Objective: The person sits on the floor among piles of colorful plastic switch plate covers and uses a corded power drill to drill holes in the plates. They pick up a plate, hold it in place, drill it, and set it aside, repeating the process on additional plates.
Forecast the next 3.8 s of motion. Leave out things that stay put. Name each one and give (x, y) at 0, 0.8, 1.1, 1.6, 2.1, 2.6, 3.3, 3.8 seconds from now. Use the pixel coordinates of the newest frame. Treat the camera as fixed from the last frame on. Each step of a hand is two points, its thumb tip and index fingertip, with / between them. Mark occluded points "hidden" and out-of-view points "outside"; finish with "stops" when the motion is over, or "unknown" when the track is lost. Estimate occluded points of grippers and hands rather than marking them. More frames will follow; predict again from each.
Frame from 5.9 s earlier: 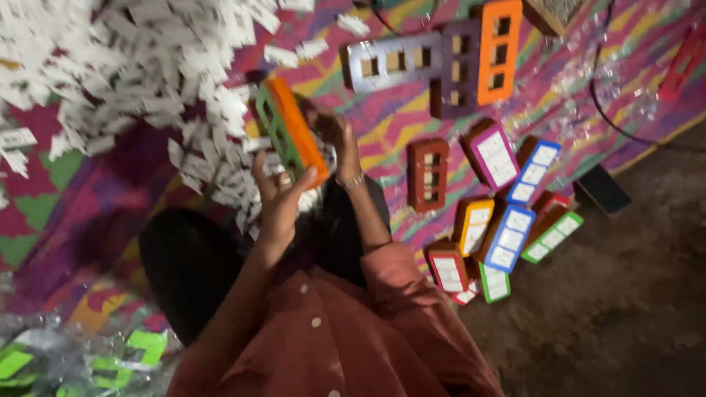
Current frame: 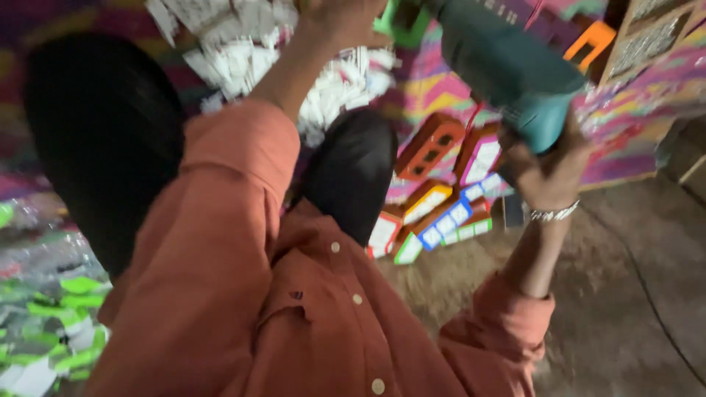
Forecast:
teal corded power drill: (507, 66) (472, 65) (472, 106) (428, 131) (425, 131) (402, 114) (427, 103) (416, 107)
green-faced three-slot switch box: (399, 22) outside outside outside outside outside stops
left hand: (392, 46)/(381, 11) (388, 24)/outside (371, 38)/outside (375, 34)/outside (377, 37)/outside outside (367, 7)/outside (363, 7)/outside
right hand: (508, 132)/(524, 110) (478, 126)/(523, 69) (458, 166)/(478, 141) (419, 184)/(436, 167) (415, 186)/(435, 165) (400, 163)/(446, 121) (424, 149)/(468, 110) (414, 154)/(455, 115)

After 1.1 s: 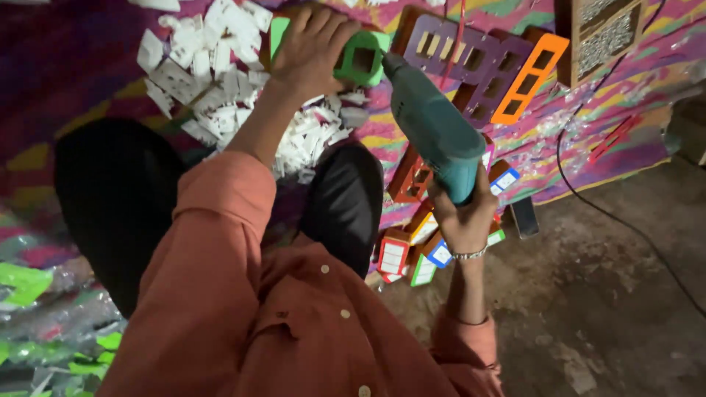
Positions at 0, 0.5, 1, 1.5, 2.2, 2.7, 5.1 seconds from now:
teal corded power drill: (436, 127) (405, 155) (401, 155) (381, 143) (399, 130) (390, 136) (406, 152)
green-faced three-slot switch box: (331, 53) (327, 51) (326, 49) (324, 41) (326, 39) (323, 40) hidden
left hand: (345, 83)/(347, 21) (348, 78)/(350, 18) (349, 81)/(349, 16) (331, 34)/(340, 6) (336, 58)/(347, 9) (334, 58)/(346, 7) unknown
right hand: (434, 183)/(449, 157) (405, 205)/(419, 186) (401, 207)/(417, 185) (387, 188)/(422, 143) (406, 171)/(439, 130) (397, 178)/(428, 136) (404, 201)/(425, 172)

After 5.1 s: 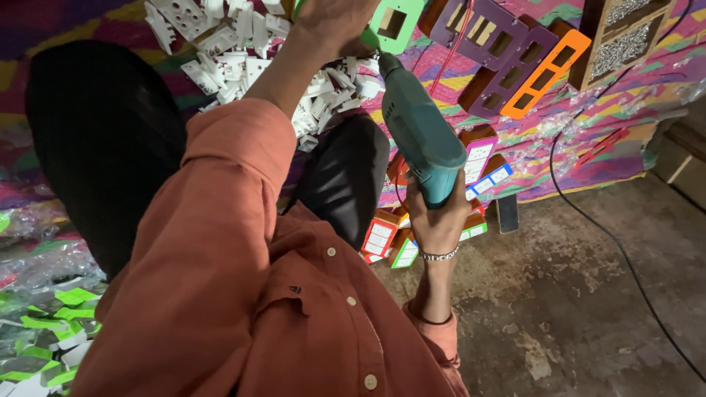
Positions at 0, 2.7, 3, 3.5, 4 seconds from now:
teal corded power drill: (422, 128) (388, 106) stops
right hand: (413, 178)/(439, 152) (390, 164)/(413, 131) (385, 165)/(409, 132) stops

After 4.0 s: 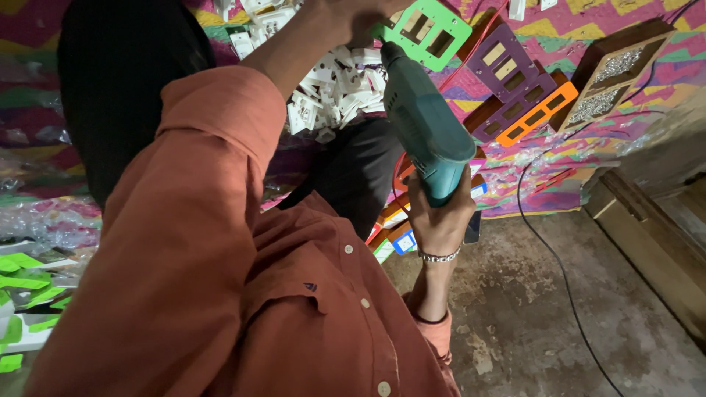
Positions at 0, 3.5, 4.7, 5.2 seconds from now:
teal corded power drill: (428, 121) (494, 71) (488, 69) (446, 171)
green-faced three-slot switch box: (417, 26) (408, 32) (401, 24) (399, 12)
left hand: (412, 6)/(397, 28) (377, 56)/(379, 25) (371, 34)/(376, 4) (354, 29)/outside
right hand: (416, 174)/(442, 154) (487, 117)/(507, 95) (476, 134)/(496, 109) (433, 213)/(423, 186)

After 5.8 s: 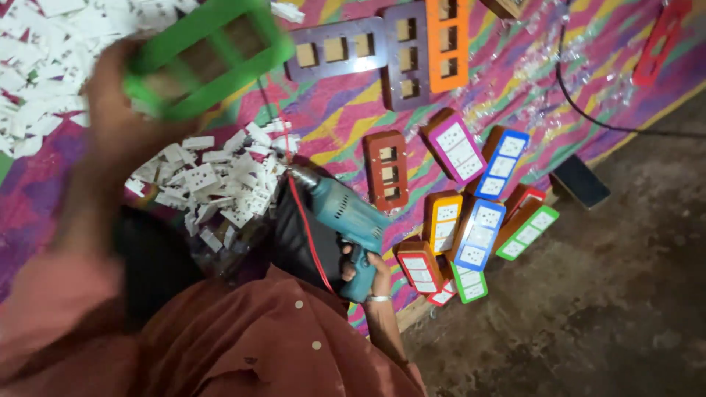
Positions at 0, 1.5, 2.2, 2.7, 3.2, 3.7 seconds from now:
teal corded power drill: (347, 218) (355, 182) outside outside outside hidden
green-faced three-slot switch box: (207, 61) (346, 54) stops
left hand: (204, 115)/(171, 55) (205, 182)/(151, 153) (158, 237)/(141, 228) (143, 241)/(128, 234) (154, 232)/(137, 225) (155, 224)/(136, 214)
right hand: (372, 256)/(351, 245) (394, 202)/(374, 192) outside outside (269, 57)/(258, 54) (304, 198)/(302, 188)

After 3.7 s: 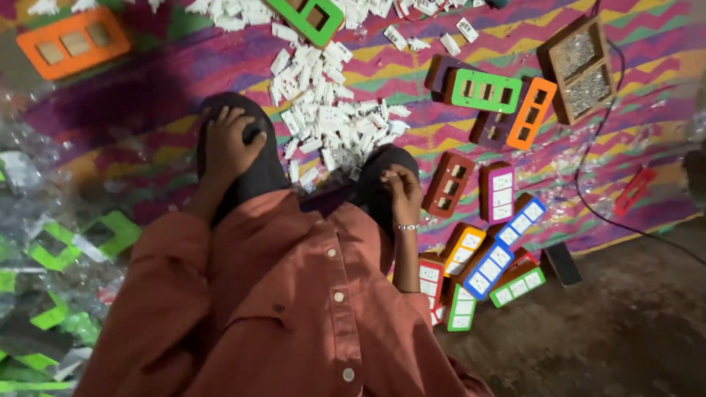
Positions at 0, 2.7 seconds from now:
green-faced three-slot switch box: (306, 14) (381, 130)
left hand: (264, 136)/(253, 121) (385, 123)/(377, 102)
right hand: (391, 174)/(388, 168) (482, 219)/(491, 211)

